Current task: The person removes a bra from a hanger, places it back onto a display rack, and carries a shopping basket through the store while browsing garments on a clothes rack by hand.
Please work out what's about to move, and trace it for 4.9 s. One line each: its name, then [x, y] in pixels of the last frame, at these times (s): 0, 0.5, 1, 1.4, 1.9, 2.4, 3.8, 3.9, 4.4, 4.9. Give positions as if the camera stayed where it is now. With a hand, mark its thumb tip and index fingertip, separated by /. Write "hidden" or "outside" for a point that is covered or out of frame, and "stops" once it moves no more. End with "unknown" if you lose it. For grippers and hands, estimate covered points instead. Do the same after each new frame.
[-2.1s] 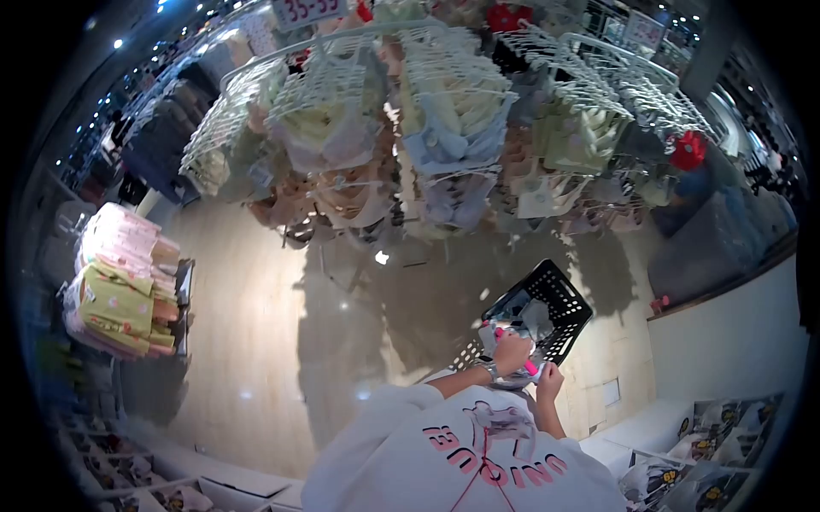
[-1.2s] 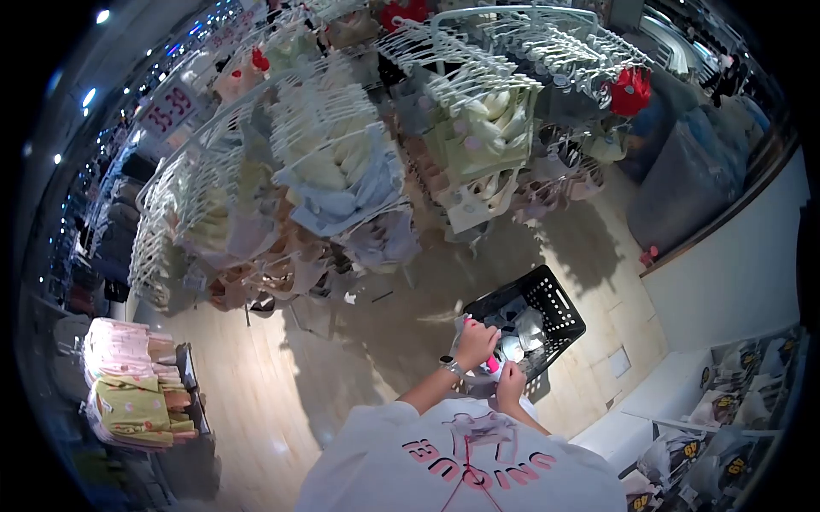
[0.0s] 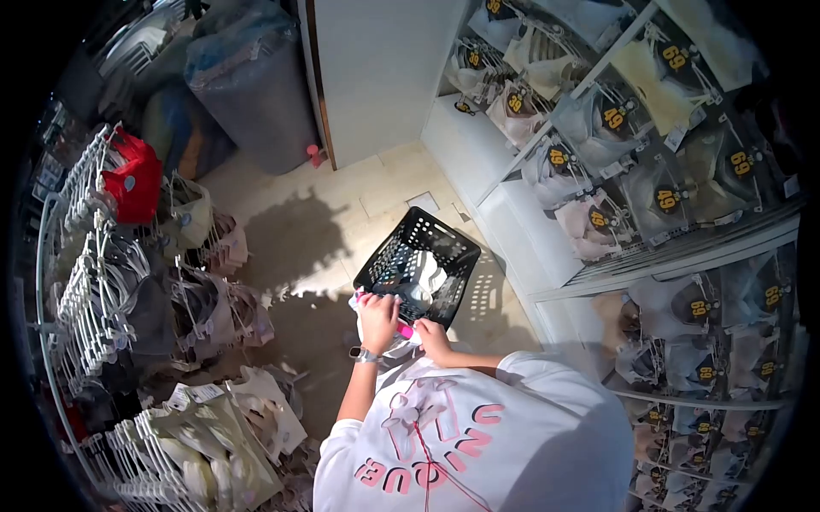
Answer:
black shopping basket with pink handle: [418, 271] [449, 258] [501, 276] stops
pale blue lace bra: [395, 346] [379, 283] [336, 158] [366, 56] [418, 41] [455, 22] [464, 29] [462, 33] [469, 41] [453, 60]
white plastic clip hanger: hidden hidden hidden hidden hidden hidden [504, 24] [499, 28] [496, 35] [490, 59]
left hand: [397, 300]/[393, 307] [345, 230]/[352, 236] [277, 74]/[290, 78] [304, 6]/[314, 8] outside outside [466, 10]/[467, 12] [467, 16]/[469, 18] [500, 28]/[501, 29] [500, 43]/[506, 53]
right hand: [417, 323]/[413, 328] [438, 265]/[433, 267] [460, 128]/[452, 129] [476, 47]/[473, 48] [489, 33]/[490, 33] [499, 16]/[506, 18] [503, 36]/[508, 37] [499, 43]/[506, 43] [486, 53]/[499, 50] [470, 81]/[482, 75]

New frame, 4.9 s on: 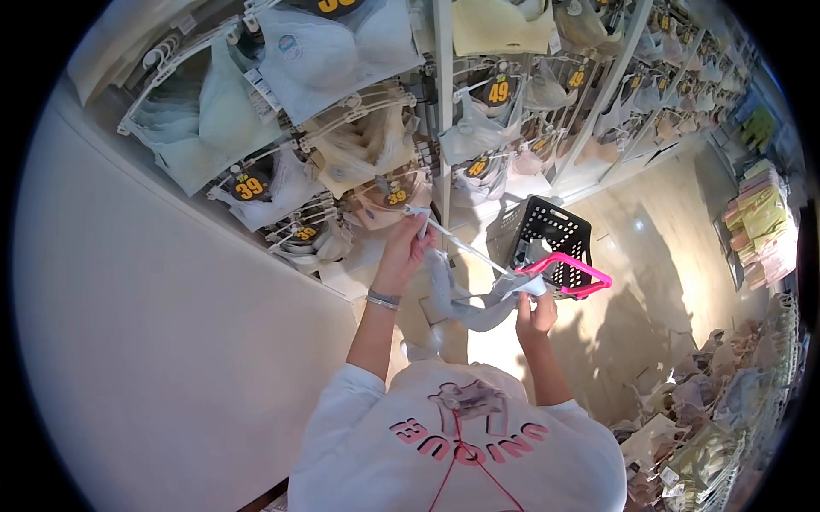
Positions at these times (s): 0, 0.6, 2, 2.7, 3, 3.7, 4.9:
pale blue lace bra: [471, 308] [520, 330] [542, 371] [539, 347] [536, 343] [543, 321] [561, 267]
white plastic clip hanger: [468, 248] [519, 284] [519, 379] [497, 361] [505, 349] [511, 330] [545, 289]
left hand: [421, 217]/[431, 211] [476, 240]/[482, 234] [537, 335]/[543, 341] [526, 322]/[524, 334] [517, 313]/[513, 325] [527, 305]/[535, 300] [556, 260]/[567, 248]
right hand: [523, 292]/[529, 276] [562, 333]/[570, 322] [556, 359]/[565, 354] [525, 336]/[529, 335] [523, 328]/[529, 323] [536, 314]/[541, 310] [568, 258]/[572, 256]

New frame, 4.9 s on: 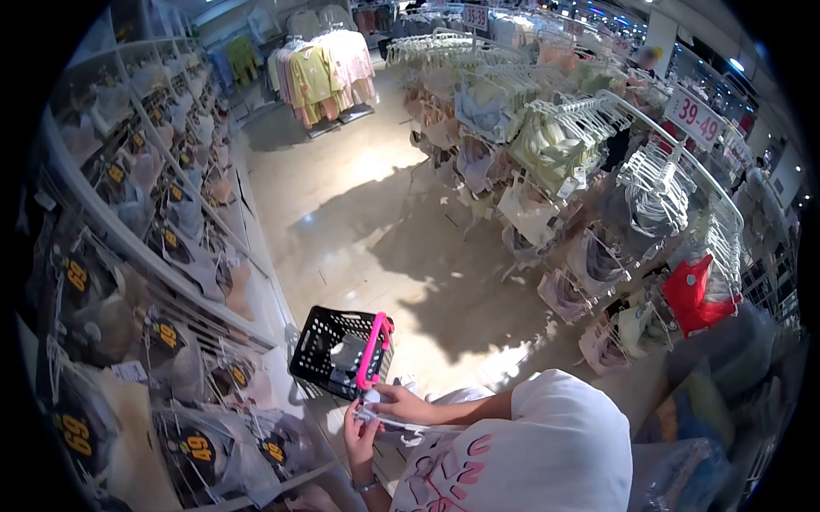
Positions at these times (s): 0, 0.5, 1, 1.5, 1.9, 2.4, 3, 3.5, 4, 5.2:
pale blue lace bra: [382, 410] [398, 342] [441, 310] [400, 458] [400, 469] [448, 458] [431, 497] [421, 487] [394, 457] [317, 504]
white plastic clip hanger: [407, 426] [433, 366] [463, 318] [424, 453] [432, 469] [460, 450] [414, 484] [444, 491] [404, 431] [299, 468]
left hand: [376, 419]/[359, 400] [390, 339]/[375, 313] [452, 301]/[444, 245] [407, 426]/[395, 379] [411, 449]/[400, 407] [450, 439]/[444, 394] [436, 489]/[409, 476] [445, 485]/[431, 463] [393, 438]/[364, 398] [277, 505]/[271, 505]
right hand: [372, 405]/[367, 395] [386, 308]/[384, 304] [472, 260]/[470, 247] [440, 404]/[442, 395] [420, 436]/[419, 434] [463, 436]/[468, 430] [461, 484]/[456, 485] [446, 473]/[443, 470] [405, 437]/[422, 438] [281, 409]/[285, 417]

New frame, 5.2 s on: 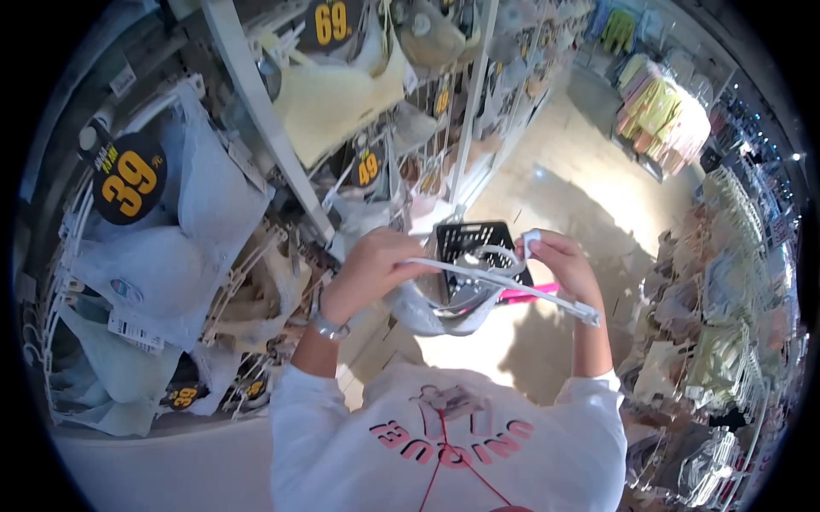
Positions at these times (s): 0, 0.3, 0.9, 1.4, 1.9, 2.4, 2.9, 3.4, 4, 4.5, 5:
pale blue lace bra: [443, 311] [455, 278] [436, 317] [432, 286] [440, 325] [439, 329] [438, 329] [432, 329] [436, 342] [449, 305] [431, 340]
white plastic clip hanger: [497, 280] [473, 212] [452, 225] [448, 241] [455, 281] [451, 296] [454, 306] [452, 276] [459, 290] [453, 277] [420, 287]
left hand: [426, 272]/[418, 266] [390, 229]/[378, 225] [372, 231]/[363, 229] [377, 243]/[367, 231] [374, 258]/[365, 247] [370, 263]/[375, 252] [373, 262]/[378, 252] [375, 261]/[369, 251] [380, 265]/[381, 262] [374, 259]/[374, 257] [361, 313]/[352, 308]
right hand: [533, 241]/[520, 247] [588, 229]/[586, 225] [547, 228]/[552, 207] [532, 225]/[529, 214] [542, 272]/[539, 258] [518, 305]/[505, 290] [514, 309]/[505, 306] [512, 309]/[515, 282] [508, 309]/[514, 293] [540, 288]/[537, 278] [494, 272]/[512, 246]

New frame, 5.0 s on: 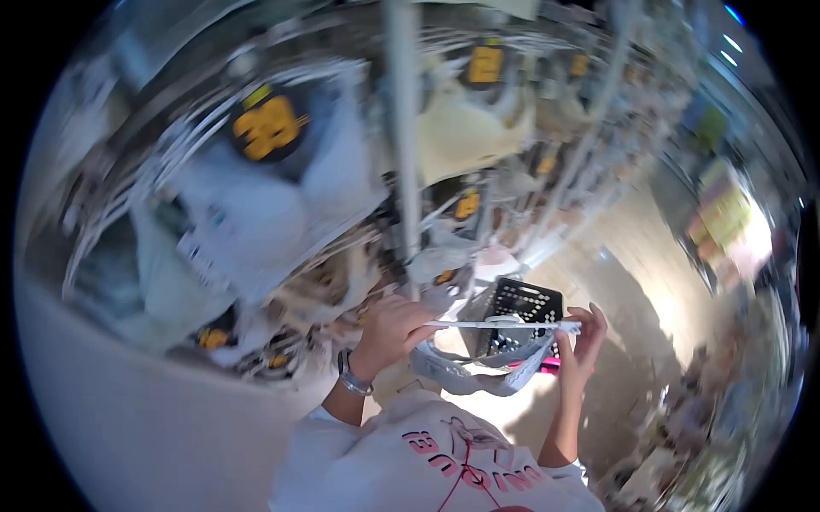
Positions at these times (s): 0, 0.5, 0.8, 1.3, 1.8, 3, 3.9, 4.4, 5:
pale blue lace bra: [477, 376] [366, 405] [323, 412] [280, 366] [271, 345] [248, 348] [249, 343] [249, 343] hidden
white plastic clip hanger: [493, 325] [328, 367] [278, 362] [248, 326] [240, 300] hidden hidden hidden hidden
left hand: [435, 329]/[429, 322] [284, 420]/[272, 401] [243, 405]/[240, 397] [216, 345]/[214, 337] [213, 323]/[210, 313] [179, 333]/[179, 326] [305, 399]/[299, 394] [429, 386]/[425, 377] [570, 355]/[563, 351]
right hand: [556, 332]/[578, 314] [387, 343]/[385, 336] [328, 341]/[328, 338] [283, 323]/[287, 316] [278, 301]/[283, 294] [239, 304]/[245, 299] outside [660, 477]/[667, 460] [593, 347]/[594, 345]

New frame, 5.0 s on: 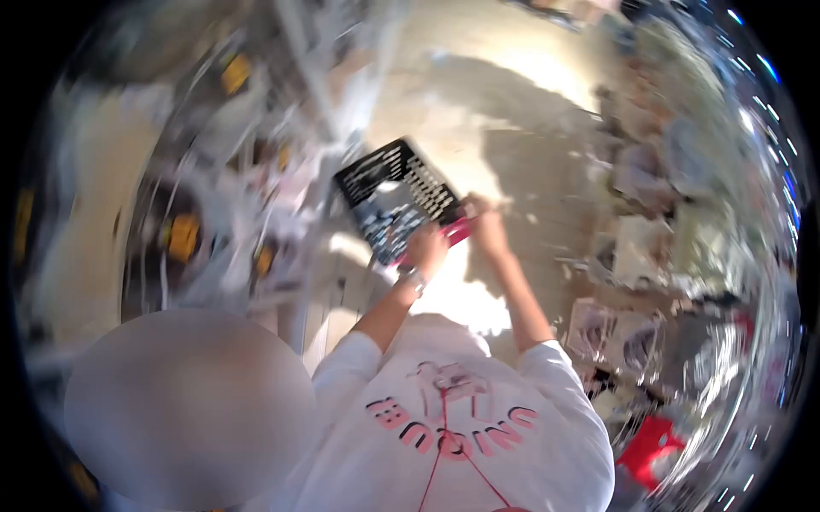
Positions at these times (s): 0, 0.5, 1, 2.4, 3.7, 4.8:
black shopping basket with pink handle: [400, 202] [407, 181] [452, 143] [549, 122] [576, 165] [576, 205]
left hand: [447, 235]/[435, 234] [434, 208]/[414, 219] [419, 122]/[411, 123] [543, 76]/[539, 78] [603, 92]/[600, 90] [671, 107]/[678, 109]
right hand: [466, 212]/[465, 208] [446, 206]/[447, 217] [419, 121]/[428, 116] [551, 62]/[564, 64] [578, 93]/[578, 102] [631, 141]/[628, 146]

